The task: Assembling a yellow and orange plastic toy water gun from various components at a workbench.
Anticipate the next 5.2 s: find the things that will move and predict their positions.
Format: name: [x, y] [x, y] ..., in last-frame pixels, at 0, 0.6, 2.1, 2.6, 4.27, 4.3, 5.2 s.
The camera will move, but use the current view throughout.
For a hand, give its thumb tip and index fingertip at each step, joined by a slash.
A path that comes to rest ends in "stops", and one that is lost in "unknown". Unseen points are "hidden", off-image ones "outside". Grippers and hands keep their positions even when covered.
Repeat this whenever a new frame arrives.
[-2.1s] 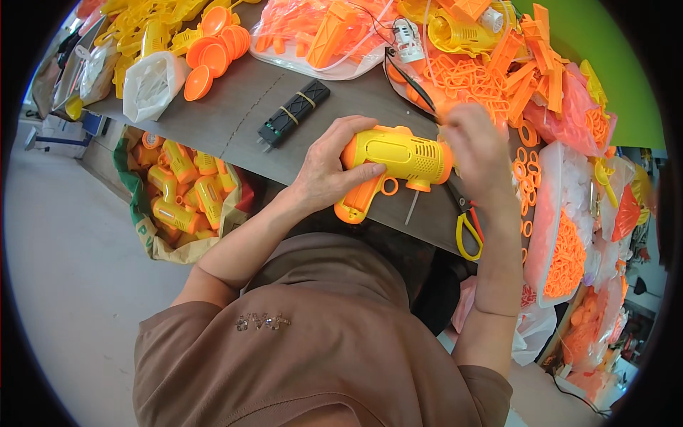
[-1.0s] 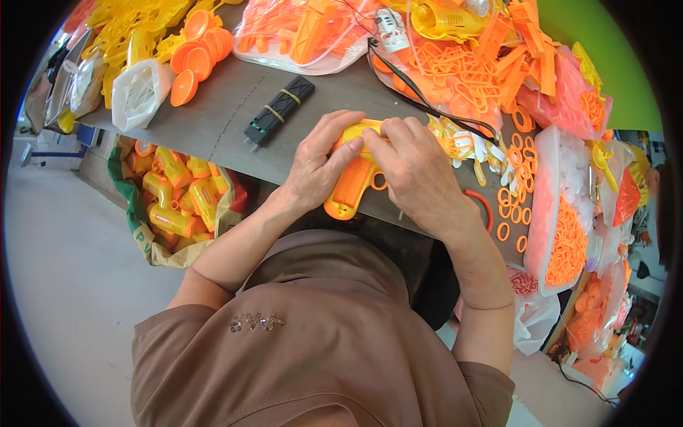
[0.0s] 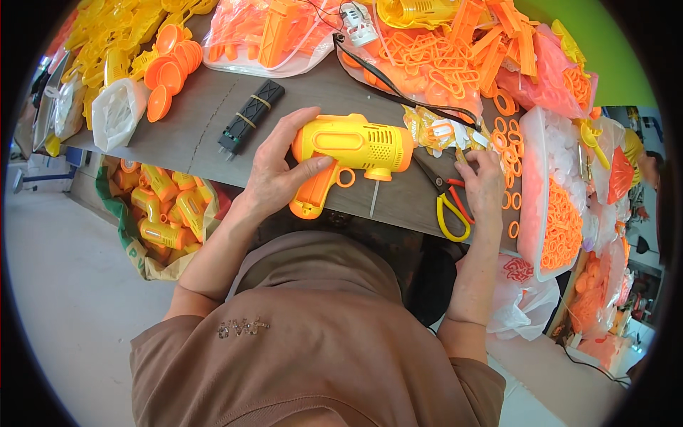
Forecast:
yellow and orange toy gun: [350, 146] [347, 138] [340, 146] [338, 146] [341, 150] [341, 150] [332, 156]
orange oval trim ring: [338, 141] [338, 139] [346, 140] [345, 142] [347, 146] [347, 146] [353, 149]
Bubble logo sticker: [461, 157] [401, 186] [349, 140] [347, 142] [350, 146] [350, 146] [355, 148]
left hand: [327, 163]/[315, 115] [370, 182]/[370, 161] [313, 164]/[323, 139] [314, 168]/[327, 140] [316, 166]/[329, 144] [316, 165]/[330, 144] [321, 169]/[335, 146]
right hand: [463, 164]/[473, 160] [408, 177]/[415, 161] [364, 151]/[364, 113] [357, 153]/[358, 113] [369, 151]/[370, 128] [370, 148]/[370, 127] [376, 158]/[366, 139]

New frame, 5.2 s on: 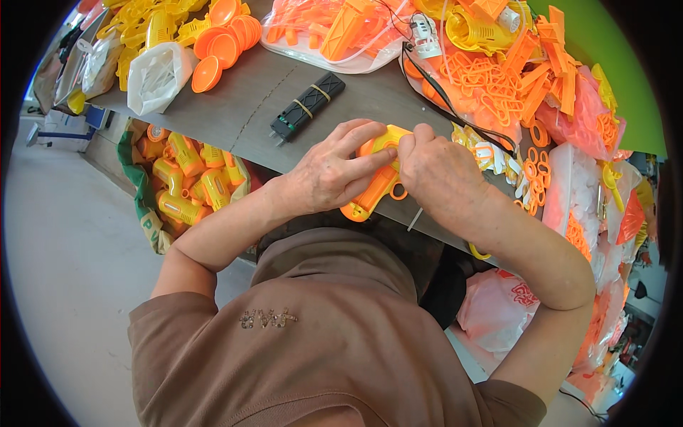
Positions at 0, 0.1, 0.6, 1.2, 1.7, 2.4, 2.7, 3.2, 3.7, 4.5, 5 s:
yellow and orange toy gun: [386, 160] [388, 162] [407, 165] [393, 167] [393, 169] [406, 167] [405, 166] [404, 166] [405, 165] [405, 163] [417, 153]
orange oval trim ring: [408, 157] [408, 157] [411, 159] hidden hidden [410, 161] [410, 161] [409, 161] [409, 161] [408, 157] [409, 142]
Bubble logo sticker: [409, 157] [410, 157] [412, 159] hidden hidden [411, 161] [411, 161] [410, 161] [411, 161] [409, 157] [409, 142]
left hand: [371, 170]/[392, 151] [372, 170]/[395, 153] [378, 171]/[397, 154] [373, 170]/[396, 153] [378, 175]/[401, 156] [371, 170]/[396, 156] [368, 170]/[395, 155] [367, 172]/[396, 156] [375, 174]/[398, 156] [369, 167]/[395, 151] [380, 164]/[379, 124]
right hand: [424, 169]/[420, 150] [427, 173]/[417, 151] [435, 156]/[433, 143] [423, 166]/[410, 147] [421, 166]/[420, 152] [427, 185]/[447, 149] [427, 178]/[448, 146] [428, 184]/[440, 157] [422, 193]/[433, 159] [417, 197]/[435, 151] [455, 177]/[476, 148]

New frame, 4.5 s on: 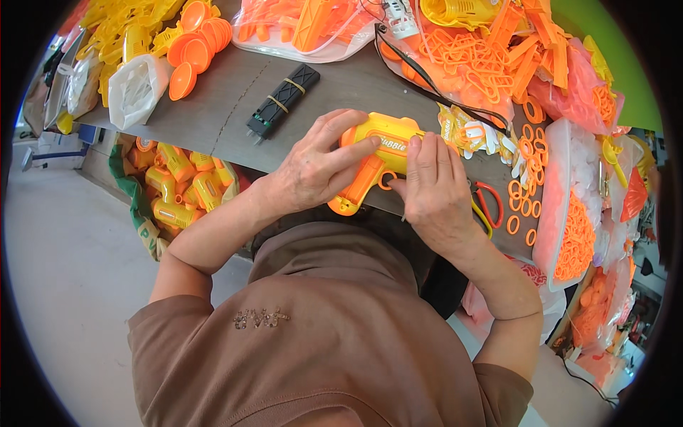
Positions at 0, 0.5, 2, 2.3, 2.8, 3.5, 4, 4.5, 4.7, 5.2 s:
yellow and orange toy gun: [388, 149] [400, 139] [396, 152] [394, 154] [393, 154] [393, 154] [400, 163] [400, 163] [400, 163] [393, 153]
orange oval trim ring: [391, 143] [389, 128] hidden hidden hidden hidden hidden hidden hidden hidden
Bubble logo sticker: [392, 143] [389, 128] hidden hidden hidden hidden hidden hidden hidden hidden
orange oval trim ring: hidden hidden [413, 152] [398, 149] [398, 148] [401, 150] [401, 149] [402, 147] [402, 146] [401, 152]
Bubble logo sticker: hidden hidden hidden hidden hidden [509, 134] [437, 153] [415, 149] [430, 154] [457, 164]
left hand: [350, 158]/[375, 138] [361, 154]/[356, 112] [374, 169]/[381, 131] [374, 171]/[383, 131] [369, 169]/[388, 141] [370, 168]/[384, 125] [426, 163]/[422, 134] [401, 155]/[408, 155] [407, 198]/[407, 202] [374, 169]/[385, 136]
right hand: [405, 184]/[418, 134] [442, 160]/[463, 128] [432, 143]/[424, 129] [411, 146]/[410, 140] [430, 145]/[429, 138] [500, 143]/[503, 141] [450, 158]/[442, 165] [433, 176]/[437, 154] [425, 209]/[425, 196] [461, 179]/[471, 159]

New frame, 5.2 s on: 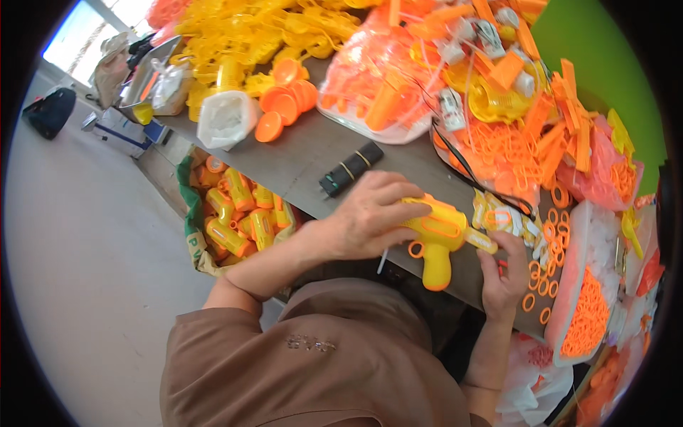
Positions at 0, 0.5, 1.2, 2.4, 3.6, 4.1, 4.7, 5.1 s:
orange oval trim ring: [435, 225] [436, 224] [436, 225] [444, 237] hidden hidden hidden hidden
Bubble logo sticker: [480, 240] [472, 231] [440, 225] [444, 237] hidden hidden hidden hidden
left hand: [413, 237]/[425, 211] [396, 240]/[421, 221] [399, 240]/[426, 222] [409, 249]/[433, 202] [227, 224]/[201, 213] [235, 193]/[236, 195] [273, 200]/[263, 189] [277, 181]/[264, 176]
right hand: [482, 253]/[491, 236] [471, 241]/[484, 224] [442, 234]/[459, 206] [459, 236]/[464, 209] [391, 273]/[397, 249] [425, 271]/[434, 249] [610, 136]/[618, 144] [651, 163]/[653, 153]

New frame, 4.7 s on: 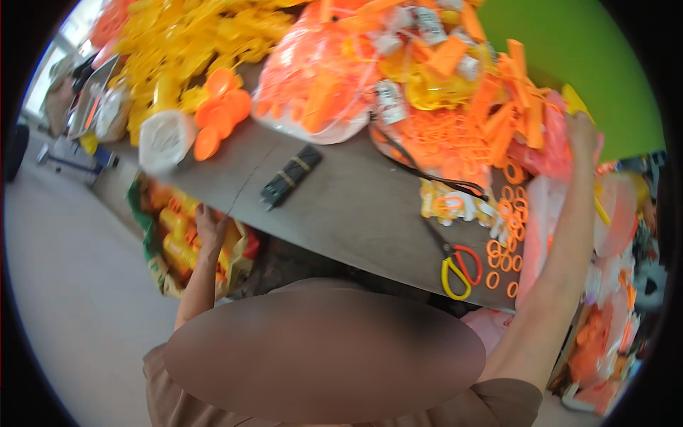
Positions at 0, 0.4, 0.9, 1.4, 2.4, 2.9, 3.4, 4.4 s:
yellow gun half shell: [576, 104] [615, 107] [398, 214] [376, 198] [376, 202] [380, 204] [377, 203] [371, 207]
white motor assembly with wired orange battery holder: [390, 101] [390, 101] [390, 101] [390, 101] [390, 101] [390, 101] [390, 101] [396, 87]
left hand: [225, 212]/[213, 202] [226, 192]/[213, 189] [214, 218]/[207, 208] [361, 238]/[364, 191] [361, 245]/[360, 182] [358, 244]/[360, 181] [359, 245]/[358, 180] [352, 227]/[345, 173]
right hand: [566, 112]/[576, 119] [613, 135]/[616, 126] [380, 279]/[386, 269] [413, 246]/[419, 233] [521, 30]/[520, 29] [518, 75]/[522, 73] [470, 77]/[479, 60] [405, 113]/[413, 93]

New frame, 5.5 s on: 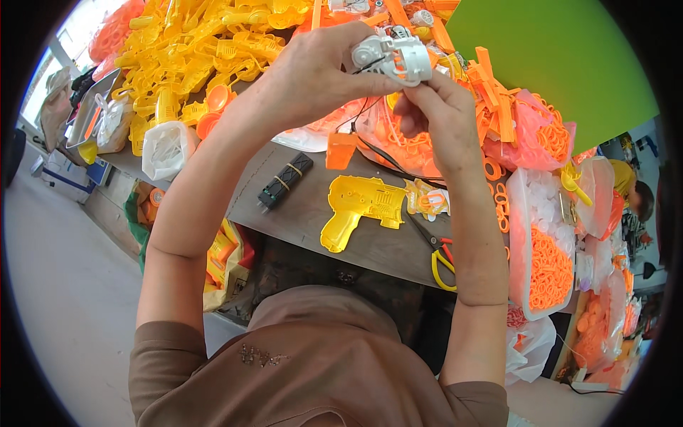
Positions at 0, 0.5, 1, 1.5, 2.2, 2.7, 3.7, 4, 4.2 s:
white motor assembly with wired orange battery holder: [393, 58] [350, 54] [396, 130] [404, 184] [383, 174] [383, 171] [392, 180] [391, 182] [393, 187]
left hand: [394, 85]/[369, 62] [358, 69]/[355, 69] [392, 146]/[391, 115] [382, 178]/[378, 161] [381, 196]/[370, 178] [384, 191]/[366, 184] [387, 196]/[379, 174] [385, 199]/[380, 175] [387, 208]/[385, 177]
right hand: [408, 84]/[394, 85] [396, 81]/[395, 62] [391, 158]/[382, 146] [377, 203]/[380, 198] [384, 202]/[386, 209] [386, 201]/[391, 210] [386, 226]/[387, 203] [389, 223]/[390, 203] [404, 184]/[412, 165]

